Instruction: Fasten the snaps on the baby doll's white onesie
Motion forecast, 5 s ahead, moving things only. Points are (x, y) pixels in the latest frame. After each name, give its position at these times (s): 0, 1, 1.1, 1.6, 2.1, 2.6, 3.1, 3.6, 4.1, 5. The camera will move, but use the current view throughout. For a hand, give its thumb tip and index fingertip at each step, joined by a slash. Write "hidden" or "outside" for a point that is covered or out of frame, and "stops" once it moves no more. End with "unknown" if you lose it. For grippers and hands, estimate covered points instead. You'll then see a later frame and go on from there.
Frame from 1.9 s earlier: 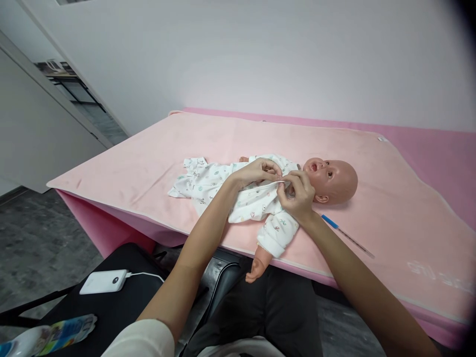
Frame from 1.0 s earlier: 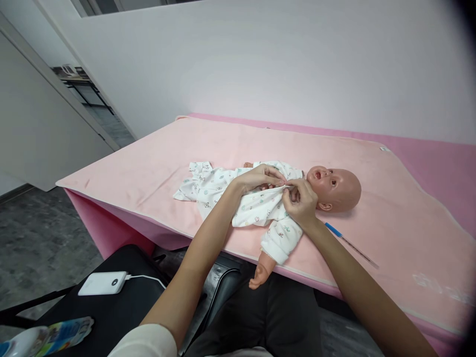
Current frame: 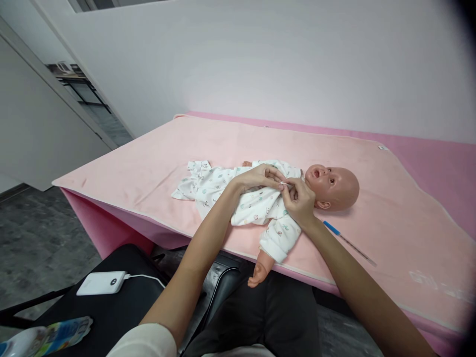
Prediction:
left hand: (283, 189)/(289, 182) (282, 188)/(284, 185) (282, 186)/(285, 185) (282, 184)/(285, 182) (271, 194)/(279, 186) (265, 193)/(262, 192) (264, 189)/(267, 192) (263, 197)/(264, 197) (262, 207)/(266, 201) (265, 199)/(265, 196)
right hand: (284, 186)/(284, 184) (289, 187)/(286, 182) (287, 189)/(284, 184) (281, 192)/(278, 183) (285, 190)/(281, 184) (286, 189)/(282, 185) (268, 189)/(265, 184) (267, 194)/(265, 189) (268, 195)/(267, 197) (267, 195)/(267, 194)

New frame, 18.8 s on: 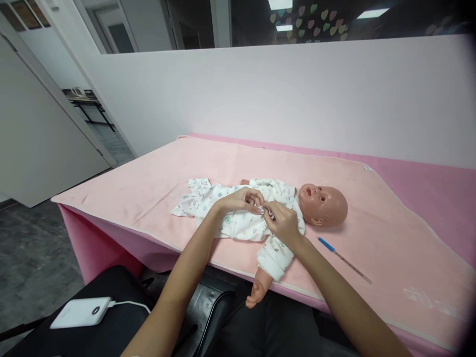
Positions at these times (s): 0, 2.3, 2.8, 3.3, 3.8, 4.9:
white patterned baby onesie: (240, 218) (240, 218) (239, 218) (239, 218) (239, 218) (248, 201)
pen with blue cap: (344, 260) (361, 229) (302, 201) (302, 209) (300, 206) (346, 247)
left hand: (261, 214)/(264, 207) (259, 208)/(263, 201) (259, 207)/(264, 201) (259, 208)/(264, 200) (259, 207)/(264, 200) (273, 197)/(270, 110)
right hand: (267, 210)/(262, 208) (326, 204)/(351, 229) (296, 194)/(318, 215) (304, 193)/(322, 217) (299, 195)/(314, 219) (364, 244)/(364, 248)

